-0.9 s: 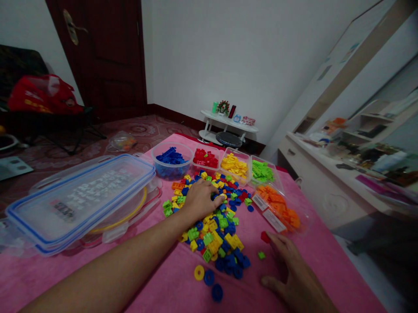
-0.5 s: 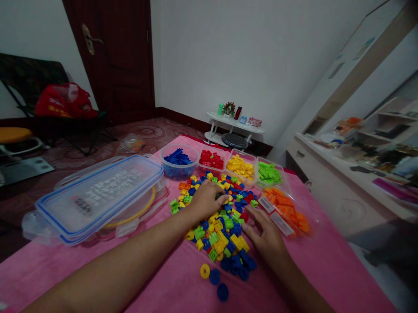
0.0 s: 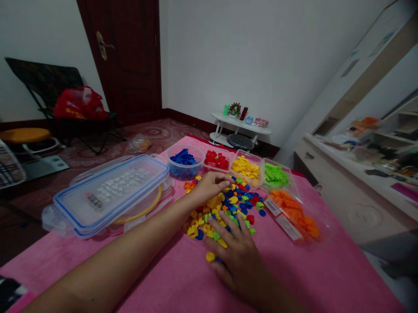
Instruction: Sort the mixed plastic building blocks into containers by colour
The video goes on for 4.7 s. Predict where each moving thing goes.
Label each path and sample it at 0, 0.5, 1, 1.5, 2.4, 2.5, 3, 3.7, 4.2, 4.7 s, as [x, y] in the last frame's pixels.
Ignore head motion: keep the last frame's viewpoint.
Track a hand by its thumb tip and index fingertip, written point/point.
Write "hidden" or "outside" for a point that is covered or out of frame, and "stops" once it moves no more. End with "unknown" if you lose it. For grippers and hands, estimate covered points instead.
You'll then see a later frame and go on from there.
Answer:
pile of mixed plastic blocks: [222, 213] [215, 210] [230, 211] [225, 220] stops
handful of green blocks: hidden hidden hidden hidden [248, 200] [248, 200] [236, 209] [234, 196] [251, 198] hidden
left hand: [230, 183]/[235, 183] [210, 164]/[212, 166] [212, 163]/[213, 165] [207, 193]/[212, 191] [220, 193]/[222, 192] [220, 191]/[223, 189] [211, 199]/[215, 197] [234, 186]/[239, 192] [254, 191]/[253, 189] unknown
right hand: [213, 259]/[204, 239] [207, 208]/[203, 202] [192, 210]/[190, 202] [231, 203]/[230, 196] [250, 201]/[243, 193] [250, 201]/[243, 193] [239, 212]/[236, 206] [241, 196]/[238, 188] [352, 176]/[343, 171] [413, 182]/[398, 176]

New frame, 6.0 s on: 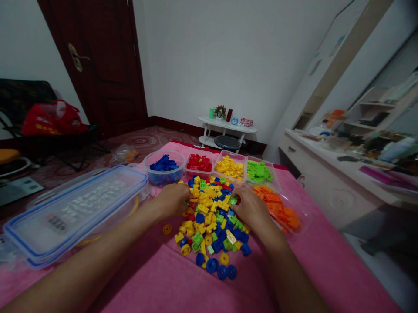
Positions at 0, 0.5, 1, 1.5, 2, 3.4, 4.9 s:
handful of green blocks: [233, 201] [232, 216] [234, 208] [216, 201] [252, 173] hidden hidden
left hand: [185, 204]/[186, 204] [205, 202]/[204, 202] [211, 197]/[212, 195] [214, 196]/[213, 188] [199, 184]/[202, 184] [199, 188]/[206, 183] [224, 189]/[228, 170]
right hand: [235, 205]/[233, 197] [239, 220]/[234, 214] [238, 212]/[235, 203] [211, 206]/[206, 192] [245, 178]/[245, 171] [225, 219]/[221, 215] [228, 185]/[227, 180]

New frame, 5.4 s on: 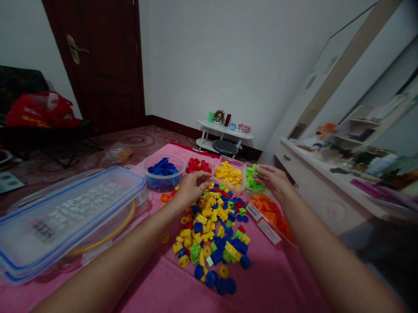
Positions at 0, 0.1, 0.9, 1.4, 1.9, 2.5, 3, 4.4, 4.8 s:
handful of green blocks: hidden hidden hidden hidden [233, 200] [226, 208] [232, 199] [219, 211] [221, 205]
left hand: [209, 184]/[213, 177] [207, 186]/[213, 181] [215, 196]/[210, 197] [214, 197]/[211, 199] unknown
right hand: [254, 170]/[257, 169] [257, 170]/[259, 168] [230, 189]/[229, 185] [230, 201]/[226, 200] [232, 204]/[231, 196] [224, 212]/[226, 204] [232, 203]/[235, 191] [219, 214]/[218, 205] [225, 210]/[222, 202]

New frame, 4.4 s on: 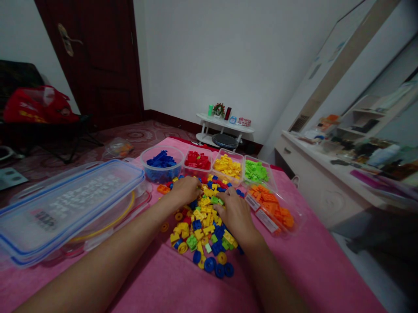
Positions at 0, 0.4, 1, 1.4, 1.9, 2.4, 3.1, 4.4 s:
handful of green blocks: [217, 201] [220, 195] [219, 200] [216, 200] [221, 199] [217, 206] [224, 211] [235, 202]
left hand: [201, 192]/[202, 189] [200, 196]/[199, 196] [200, 189]/[197, 186] [198, 192]/[195, 193] [206, 164]/[215, 168] [226, 182]/[230, 177] [228, 179]/[231, 180] [219, 171]/[222, 168]
right hand: [217, 204]/[217, 196] [223, 199]/[220, 192] [225, 203]/[220, 194] [221, 203]/[218, 195] [227, 191]/[222, 188] [220, 192]/[217, 188] [221, 193]/[219, 192] [245, 186]/[231, 185]

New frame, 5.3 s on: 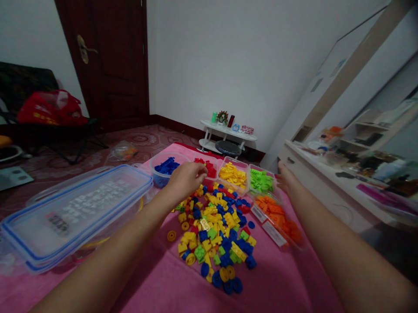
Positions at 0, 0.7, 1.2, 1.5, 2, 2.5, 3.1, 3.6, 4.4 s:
handful of yellow blocks: hidden hidden [234, 201] [231, 216] [230, 202] [232, 193] [226, 199] hidden hidden
left hand: [204, 176]/[207, 176] [213, 205]/[218, 196] [211, 201]/[215, 199] [217, 202]/[216, 203] [227, 196]/[226, 198] [225, 189]/[228, 178] [218, 191]/[238, 175] [194, 150]/[195, 142] [190, 152]/[193, 144]
right hand: [278, 162]/[275, 165] [219, 207]/[214, 197] [233, 203]/[230, 198] [230, 224]/[230, 213] [227, 210]/[224, 186] [231, 198]/[229, 185] [227, 194]/[226, 192] unknown

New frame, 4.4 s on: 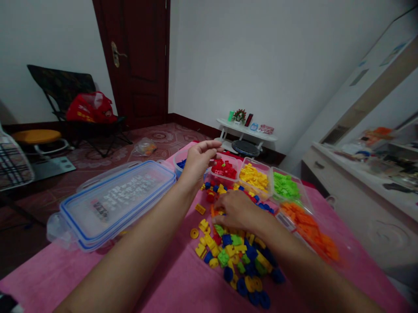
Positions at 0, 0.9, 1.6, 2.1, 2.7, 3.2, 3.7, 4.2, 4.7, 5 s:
pile of mixed plastic blocks: [234, 239] [234, 239] [234, 239] [234, 239] [234, 239] [244, 241] [249, 236] [238, 232] stops
small green block: [224, 164] hidden [273, 201] hidden hidden hidden hidden hidden hidden hidden
left hand: [218, 152]/[221, 144] [227, 166]/[232, 164] [277, 198]/[269, 189] [230, 198]/[231, 193] [220, 193]/[217, 184] [244, 226]/[246, 205] [258, 260]/[254, 217] [224, 186]/[227, 183] [218, 193]/[218, 189] [216, 194]/[217, 193]
right hand: [213, 216]/[216, 212] [238, 241]/[231, 243] [279, 210]/[280, 197] [275, 194]/[271, 194] [264, 208]/[259, 207] [267, 215]/[259, 214] [279, 211]/[271, 208] [259, 219]/[259, 204] [257, 223]/[254, 207] [257, 219]/[248, 213]

